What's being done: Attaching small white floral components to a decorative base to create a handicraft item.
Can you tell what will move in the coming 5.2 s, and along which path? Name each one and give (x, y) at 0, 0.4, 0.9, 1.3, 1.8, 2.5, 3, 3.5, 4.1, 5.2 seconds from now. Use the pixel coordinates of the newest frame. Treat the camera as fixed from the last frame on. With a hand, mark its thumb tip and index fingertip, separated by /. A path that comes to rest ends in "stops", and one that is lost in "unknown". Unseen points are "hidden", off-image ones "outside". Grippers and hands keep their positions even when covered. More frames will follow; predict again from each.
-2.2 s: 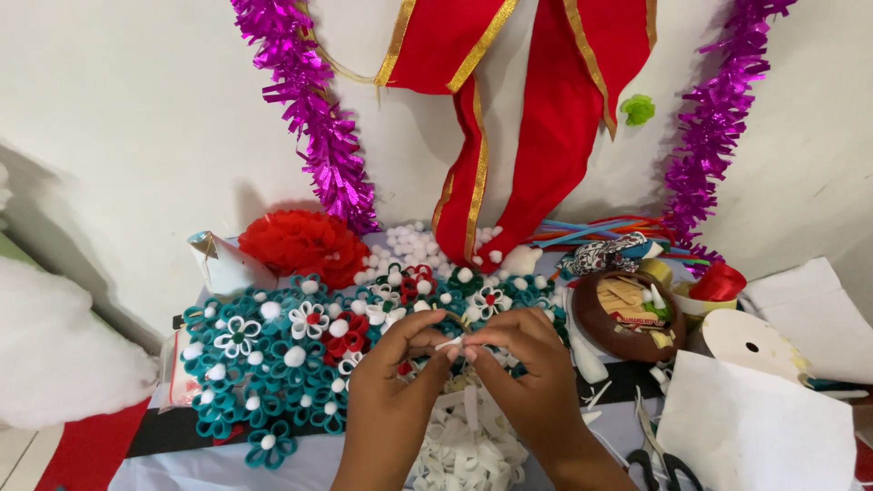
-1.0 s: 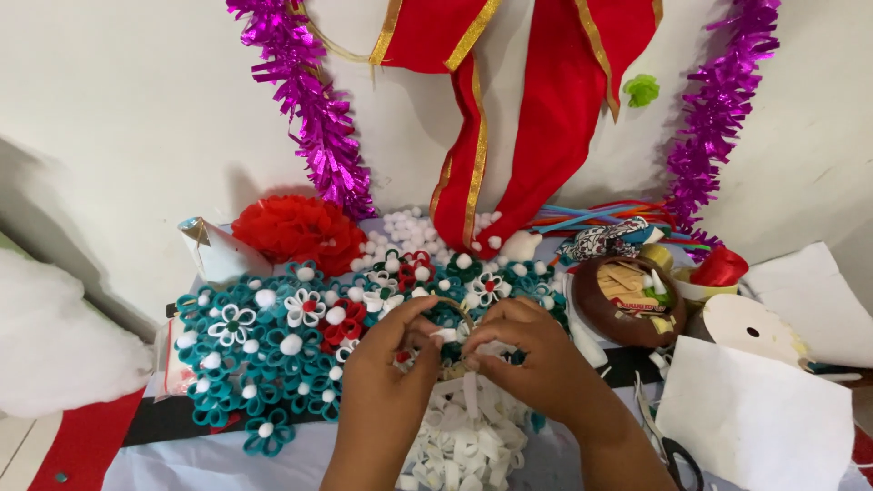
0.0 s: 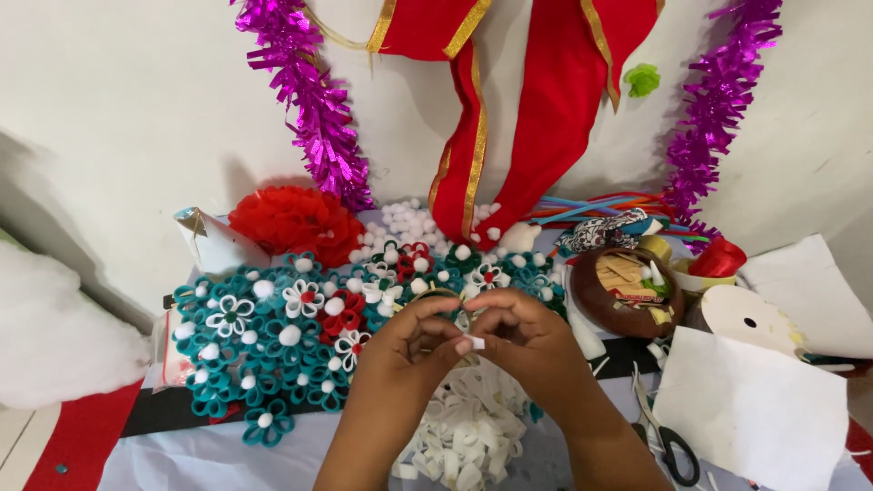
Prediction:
tan tape roll ring: (436, 321) (437, 323) (440, 322) (446, 319) (449, 310) (450, 308) (452, 311) (454, 311) (448, 301) (446, 307)
small white felt piece: (473, 342) (451, 332) (443, 332) (457, 343) (457, 336) (463, 340) (465, 342) (469, 343) hidden (452, 327)
narrow white felt strip: (475, 379) (475, 379) (475, 379) (475, 353) (462, 324) (481, 303) (494, 302) hidden hidden hidden
left hand: (469, 338)/(465, 303) (440, 329)/(427, 289) (432, 329)/(424, 293) (448, 334)/(442, 299) (448, 329)/(444, 295) (451, 332)/(452, 298) (456, 332)/(454, 299) (453, 335)/(460, 302) (475, 349)/(488, 313) (443, 323)/(439, 289)
right hand: (463, 341)/(465, 311) (474, 324)/(481, 305) (494, 353)/(487, 333) (496, 348)/(483, 359) (479, 355)/(480, 368) (493, 312)/(494, 323) (519, 307)/(513, 323) (495, 312)/(501, 336) (505, 287)/(499, 291) (491, 296)/(484, 299)

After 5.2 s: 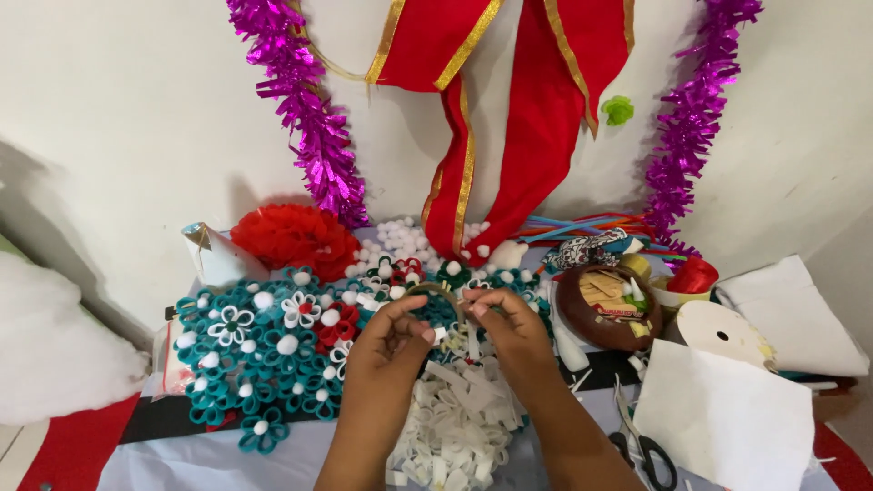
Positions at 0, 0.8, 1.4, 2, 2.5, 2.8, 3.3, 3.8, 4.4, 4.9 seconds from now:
left hand: (430, 330)/(427, 299) (440, 335)/(431, 300) (450, 333)/(455, 323) (449, 333)/(450, 309) (443, 330)/(452, 313) (446, 334)/(454, 316) (461, 335)/(459, 309) (442, 333)/(431, 296) (446, 336)/(434, 294) (443, 328)/(435, 298)
right hand: (477, 307)/(470, 309) (461, 330)/(459, 313) (463, 331)/(472, 307) (466, 335)/(482, 300) (464, 337)/(482, 297) (467, 332)/(484, 295) (467, 333)/(484, 297) (461, 333)/(454, 338) (457, 332)/(455, 338) (457, 333)/(455, 326)

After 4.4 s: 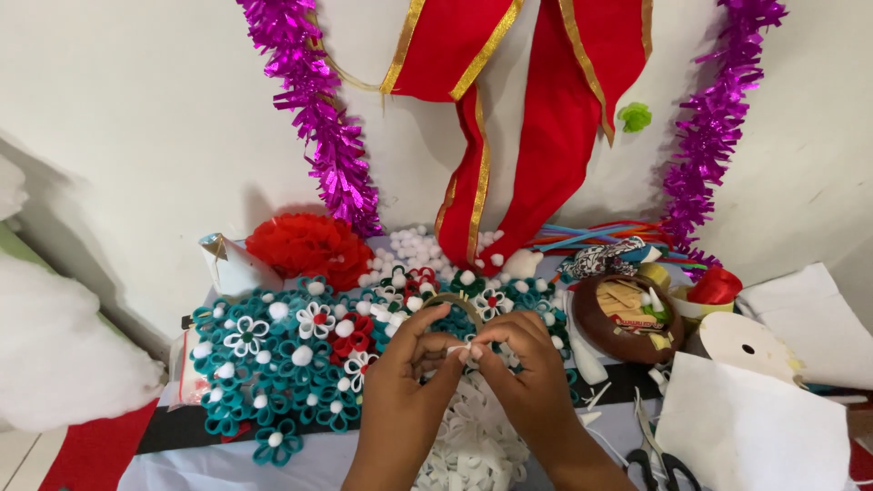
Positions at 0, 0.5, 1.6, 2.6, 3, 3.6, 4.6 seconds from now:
small white felt piece: (460, 349) (459, 343) (453, 383) (470, 360) (462, 364) hidden (465, 360)
left hand: (463, 348)/(450, 304) (460, 340)/(452, 308) (432, 358)/(453, 338) (472, 370)/(473, 337) (457, 367)/(456, 322) (449, 359)/(444, 313) (466, 371)/(466, 326)
right hand: (474, 343)/(471, 349) (474, 344)/(471, 337) (474, 401)/(459, 397) (473, 359)/(468, 350) (469, 368)/(458, 360) (456, 377)/(449, 357) (472, 356)/(462, 336)

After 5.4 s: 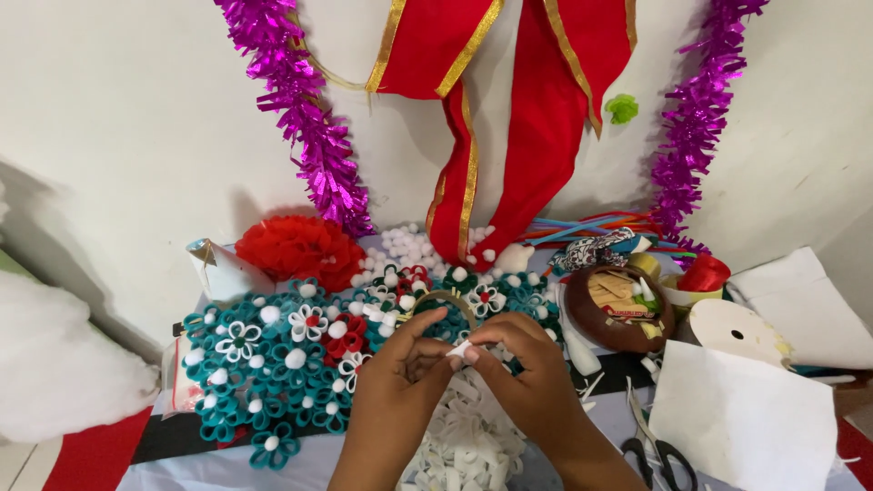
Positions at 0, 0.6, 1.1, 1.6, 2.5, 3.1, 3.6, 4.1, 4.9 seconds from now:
small white felt piece: (460, 351) (459, 350) (441, 342) (448, 352) (451, 369) (452, 354) (462, 351) (455, 350) (445, 358)
left hand: (456, 354)/(447, 307) (459, 352)/(451, 306) (430, 347)/(424, 302) (438, 353)/(431, 310) (445, 363)/(427, 301) (442, 356)/(430, 303) (454, 360)/(451, 301) (450, 351)/(428, 293) (439, 354)/(416, 301)
right hand: (467, 346)/(464, 344) (468, 343)/(459, 343) (465, 362)/(463, 352) (464, 347)/(461, 352) (464, 363)/(458, 366) (487, 352)/(483, 349) (498, 328)/(492, 332) (494, 335)/(490, 339) (468, 360)/(457, 356)

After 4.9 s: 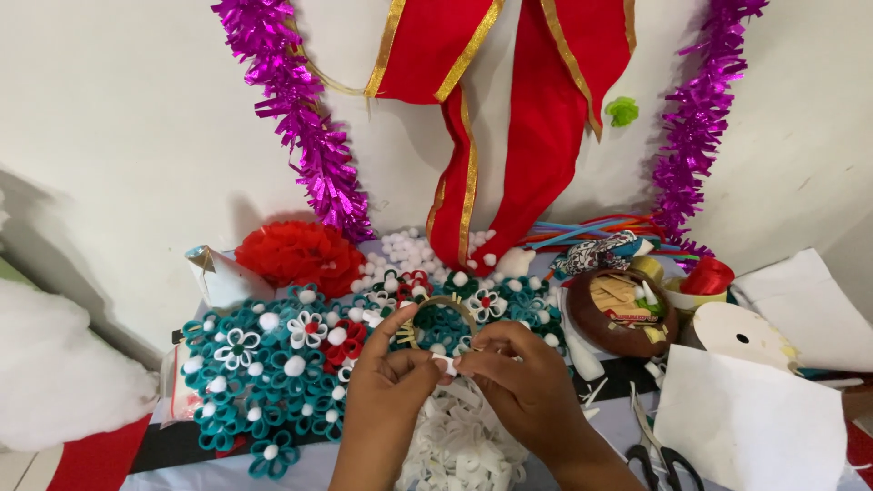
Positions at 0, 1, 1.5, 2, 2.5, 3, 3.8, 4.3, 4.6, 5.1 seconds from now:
small white felt piece: (446, 363) (458, 353) (451, 356) (457, 356) (454, 355) (445, 360) (456, 343) (458, 343) stops
left hand: (440, 359)/(416, 306) (458, 355)/(437, 303) (451, 357)/(430, 302) (459, 359)/(447, 309) (455, 354)/(449, 310) (420, 355)/(430, 312) (449, 357)/(447, 329) (451, 352)/(447, 317) (452, 350)/(443, 312) (453, 350)/(432, 305)
right hand: (469, 365)/(458, 361) (477, 349)/(470, 353) (478, 354)/(482, 341) (475, 353)/(466, 344) (469, 351)/(466, 361) (456, 398)/(458, 387) (468, 349)/(454, 340) (464, 354)/(454, 350) (461, 356)/(475, 347) (471, 348)/(456, 345)

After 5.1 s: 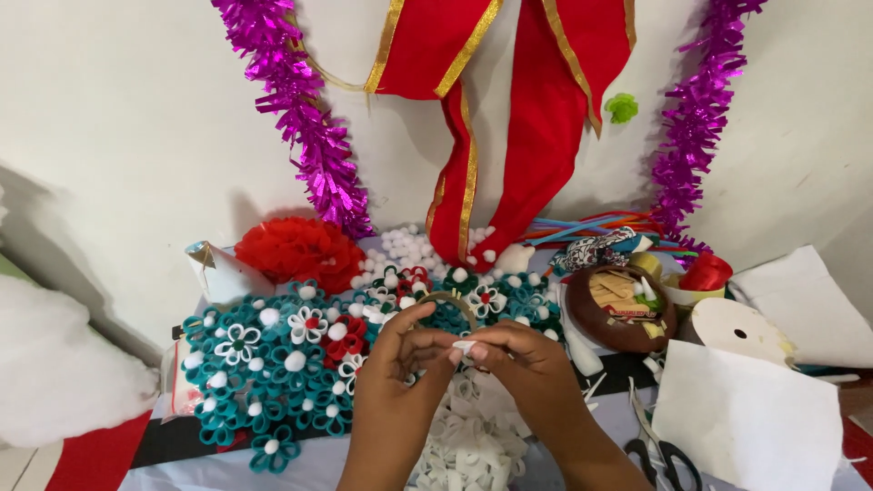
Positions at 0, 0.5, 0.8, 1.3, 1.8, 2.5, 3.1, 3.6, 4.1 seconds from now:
small white felt piece: (464, 346) (443, 336) (449, 346) (454, 351) stops
left hand: (457, 347)/(436, 302) (436, 343)/(432, 310) (444, 348)/(435, 307) (446, 351)/(439, 307) (450, 350)/(429, 304) (458, 359)/(442, 304) (455, 348)/(437, 307) stops
right hand: (474, 345)/(459, 342) (491, 337)/(488, 349) (487, 341)/(482, 350) (495, 326)/(488, 338) (469, 352)/(466, 354) (470, 350)/(467, 354) (474, 350)/(473, 350) (478, 349)/(476, 347) (482, 347)/(489, 340)

